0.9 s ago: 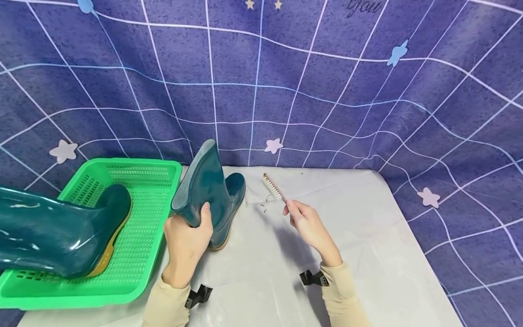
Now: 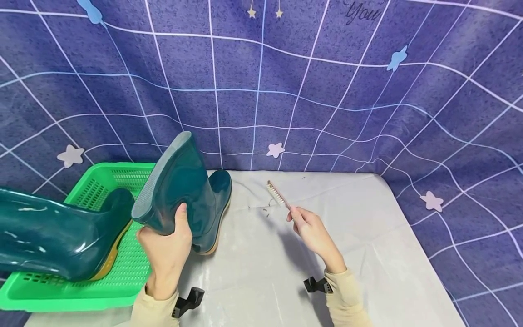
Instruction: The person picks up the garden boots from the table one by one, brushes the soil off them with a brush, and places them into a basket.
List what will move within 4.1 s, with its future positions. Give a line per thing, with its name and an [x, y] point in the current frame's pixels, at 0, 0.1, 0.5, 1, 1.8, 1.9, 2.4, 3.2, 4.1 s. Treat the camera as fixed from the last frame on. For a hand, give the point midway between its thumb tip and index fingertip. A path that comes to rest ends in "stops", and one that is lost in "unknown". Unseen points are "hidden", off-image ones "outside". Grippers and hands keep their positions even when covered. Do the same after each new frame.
dark teal rubber boot: [186, 197] [181, 195] [160, 193] [118, 194] [95, 195] [96, 195] [91, 198] [79, 202] [78, 210]
small pink-handled brush: [281, 199] [281, 199] [279, 200] [284, 206] [289, 211] [290, 211] [290, 213] stops
left hand: [174, 204] [168, 201] [141, 196] [93, 204] [58, 213] [60, 212] [53, 217] [41, 224] [49, 216]
right hand: [284, 214] [284, 214] [282, 216] [286, 222] [291, 227] [292, 227] [292, 229] stops

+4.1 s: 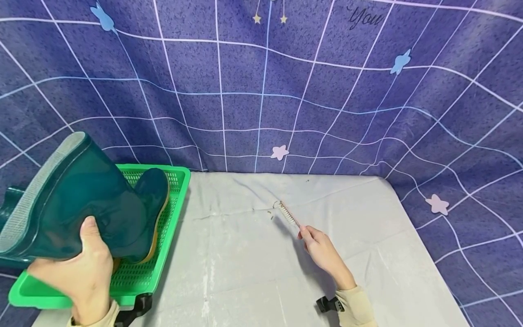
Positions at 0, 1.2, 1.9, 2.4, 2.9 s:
dark teal rubber boot: [88, 209] [86, 229] [93, 227] [99, 225] [99, 224]
small pink-handled brush: [291, 218] [292, 221] [302, 227] [318, 231] [338, 233]
left hand: [61, 215] [39, 246] [34, 244] [27, 249] [41, 256]
right hand: [294, 233] [294, 236] [301, 240] [317, 243] [337, 245]

